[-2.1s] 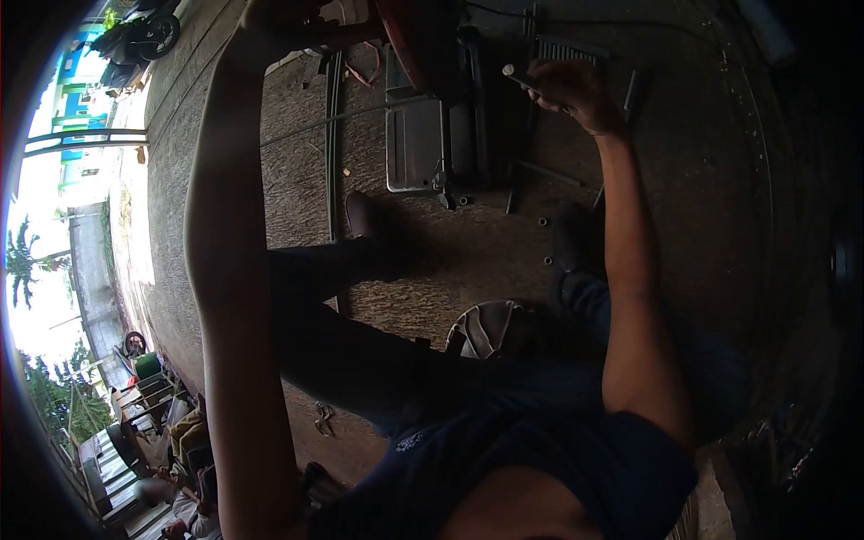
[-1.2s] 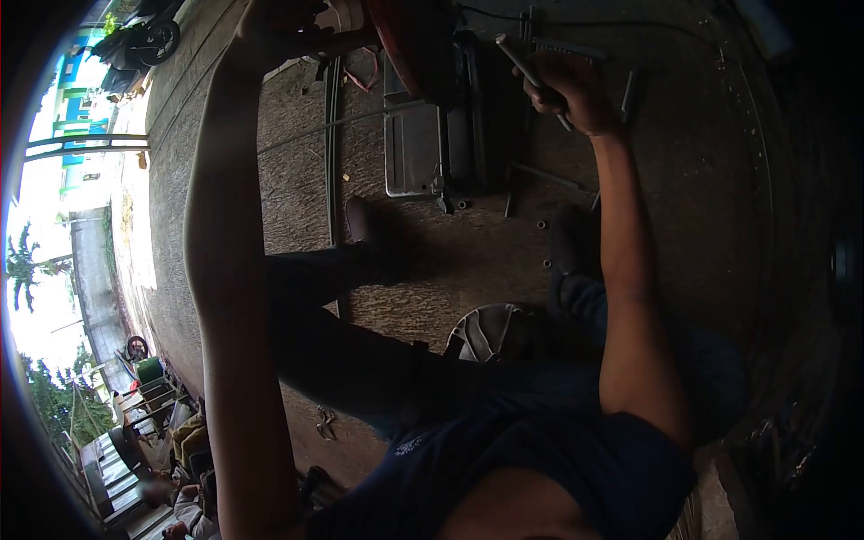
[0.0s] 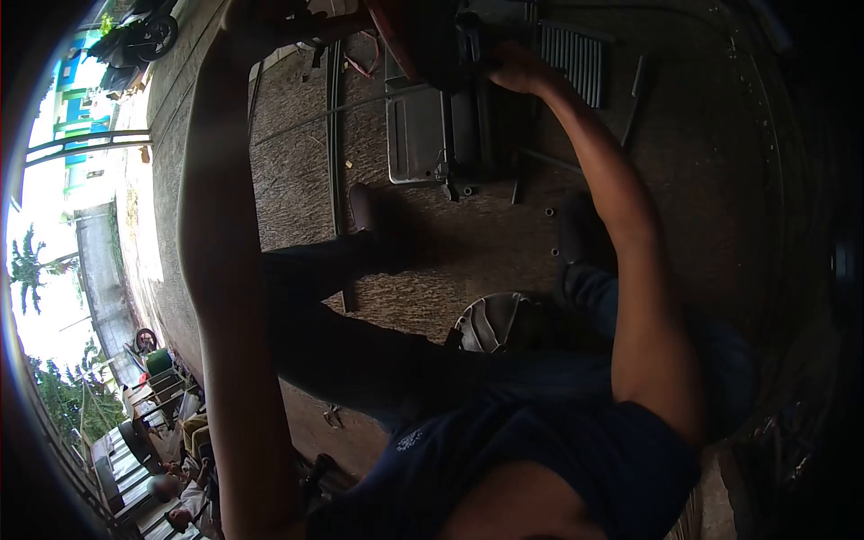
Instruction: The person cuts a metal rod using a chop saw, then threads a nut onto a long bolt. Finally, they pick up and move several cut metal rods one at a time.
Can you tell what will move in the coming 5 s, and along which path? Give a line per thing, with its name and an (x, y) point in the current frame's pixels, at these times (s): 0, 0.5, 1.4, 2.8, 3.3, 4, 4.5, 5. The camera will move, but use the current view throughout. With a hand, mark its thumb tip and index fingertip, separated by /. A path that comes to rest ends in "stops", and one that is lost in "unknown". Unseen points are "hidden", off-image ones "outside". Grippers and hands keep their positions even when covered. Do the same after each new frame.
short threaded metal rod: (494, 70) (480, 84) (493, 76) (513, 82) (499, 105) (485, 112) (484, 118) (484, 121)
right hand: (478, 68)/(482, 69) (478, 80)/(487, 97) (480, 71)/(489, 71) (506, 84)/(504, 83) (483, 95)/(483, 98) (475, 106)/(475, 91) (469, 107)/(470, 95) (470, 113)/(470, 100)

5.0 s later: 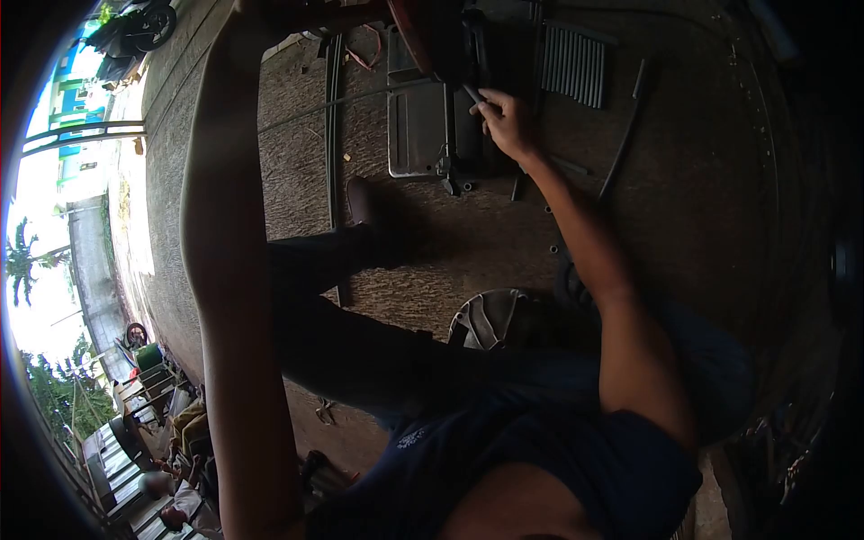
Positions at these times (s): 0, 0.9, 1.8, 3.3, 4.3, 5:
short threaded metal rod: (490, 116) (493, 127) (516, 116) (520, 67) (557, 46) (639, 16)
left hand: (378, 5)/outside (375, 2)/outside (373, 4)/outside (379, 4)/outside outside outside
right hand: (476, 108)/(476, 95) (477, 111)/(476, 100) (509, 87)/(498, 82) (501, 58)/(507, 51) (560, 56)/(550, 61) (647, 20)/(636, 12)

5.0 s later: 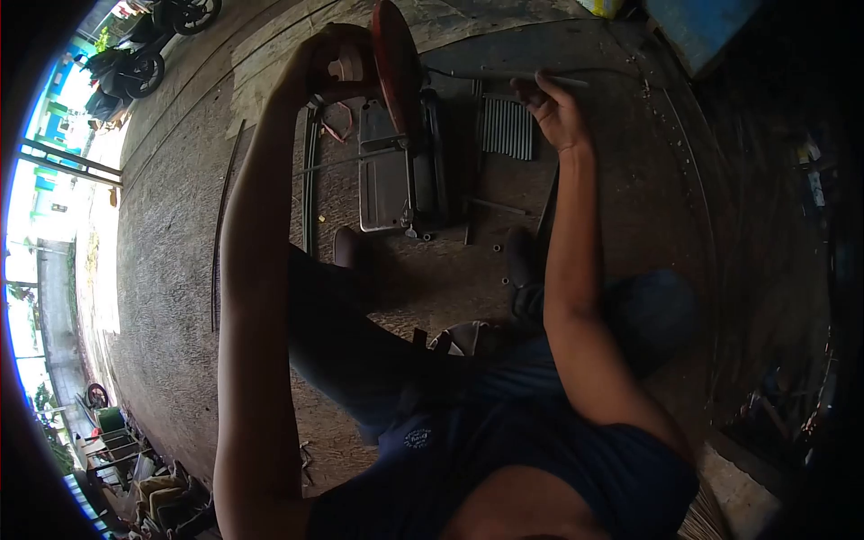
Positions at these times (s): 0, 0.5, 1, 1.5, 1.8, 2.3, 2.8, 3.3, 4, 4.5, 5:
short threaded metal rod: (535, 77) (518, 75) (483, 90) (483, 160) (478, 173) (447, 168) stops
left hand: (318, 37)/(334, 38) (319, 66)/(320, 72) (325, 69)/(318, 73) (321, 53)/(315, 70) (330, 44)/(334, 43) stops
right hand: (539, 78)/(533, 75) (552, 94)/(541, 90) (518, 102)/(512, 97) (509, 170)/(503, 168) (487, 184)/(482, 183) (445, 166)/(445, 163) (440, 170)/(440, 156) stops

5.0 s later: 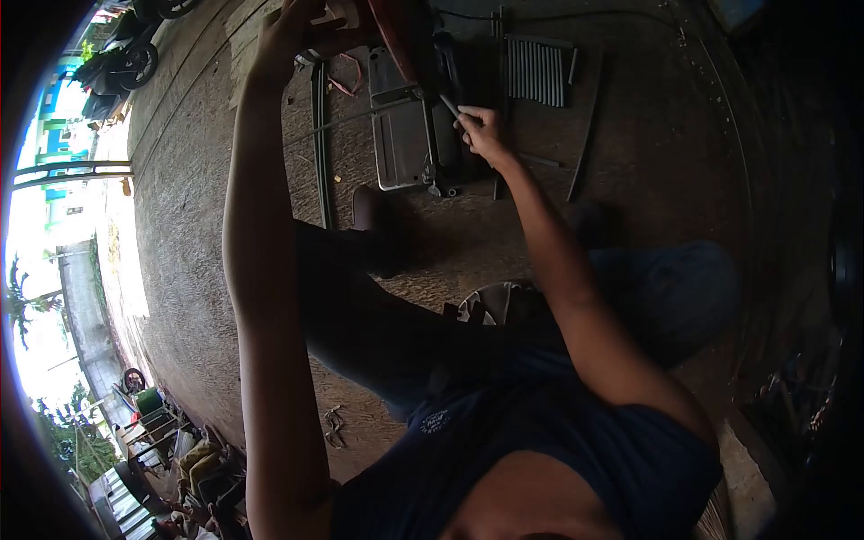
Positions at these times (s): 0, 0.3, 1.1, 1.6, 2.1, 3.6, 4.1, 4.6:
short threaded metal rod: (464, 124) (463, 129) (465, 127) (463, 125) (489, 121) (483, 120) (455, 131) (453, 134)
right hand: (456, 118)/(456, 109) (452, 121)/(454, 108) (453, 121)/(454, 107) (455, 120)/(453, 111) (484, 107)/(472, 104) (472, 102)/(476, 92) (443, 120)/(450, 110) (444, 121)/(445, 111)

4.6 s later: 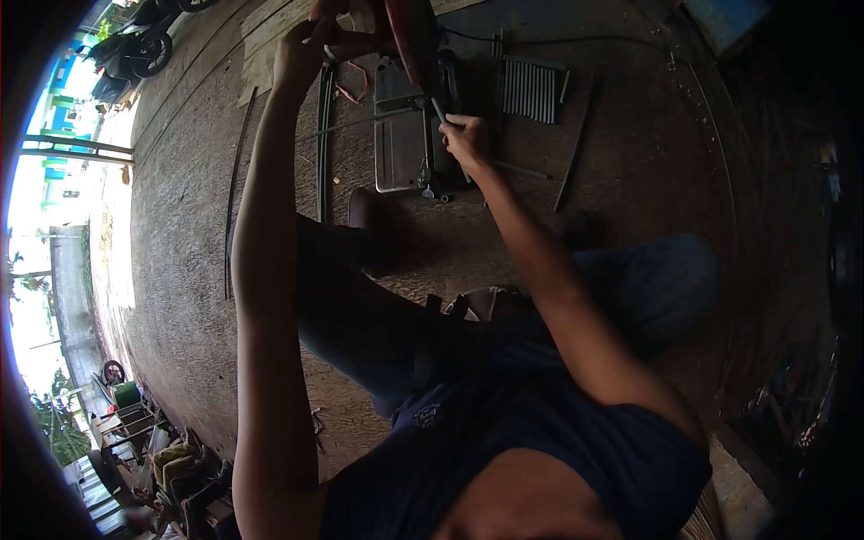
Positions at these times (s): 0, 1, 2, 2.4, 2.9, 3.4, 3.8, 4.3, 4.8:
short threaded metal rod: (450, 138) (464, 121) (479, 66) (482, 64) (477, 69) (466, 104) (470, 92) (395, 6) (390, 7)
metal hex nut: (517, 213) (517, 213) (517, 213) (517, 213) (517, 213) (557, 148) (597, 79) outside outside
left hand: (327, 23)/(320, 24) (328, 23)/(321, 24) (461, 57)/(460, 41) (465, 68)/(466, 57) (465, 100)/(468, 83) (454, 124)/(458, 113) (454, 110)/(461, 98) (386, 37)/(383, 15) (373, 28)/(360, 17)
right hand: (443, 125)/(444, 117) (455, 114)/(457, 107) (488, 63)/(484, 52) (491, 61)/(489, 55) (518, 82)/(514, 81) (514, 215)/(512, 207) (596, 75)/(598, 68) outside (504, 16)/outside

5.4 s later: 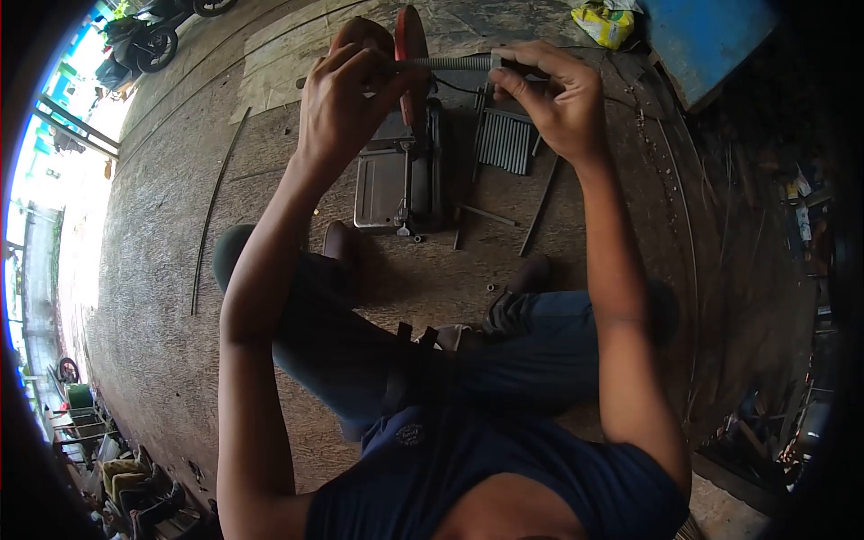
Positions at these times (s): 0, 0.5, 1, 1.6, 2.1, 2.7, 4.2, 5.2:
metal hex nut: (495, 62) (505, 79) (506, 78) (496, 68) (494, 66) (496, 75) (488, 80) (488, 77)
left hand: (413, 78)/(397, 69) (415, 89)/(405, 77) (421, 89)/(408, 78) (415, 84)/(398, 75) (425, 85)/(398, 79) (425, 88)/(404, 80) stops
right hand: (496, 79)/(496, 60) (498, 65)/(496, 93) (498, 91)/(502, 82) (498, 97)/(497, 74) (491, 87)/(495, 70) (489, 86)/(493, 50) (517, 53)/(510, 39) (485, 81)/(487, 60)

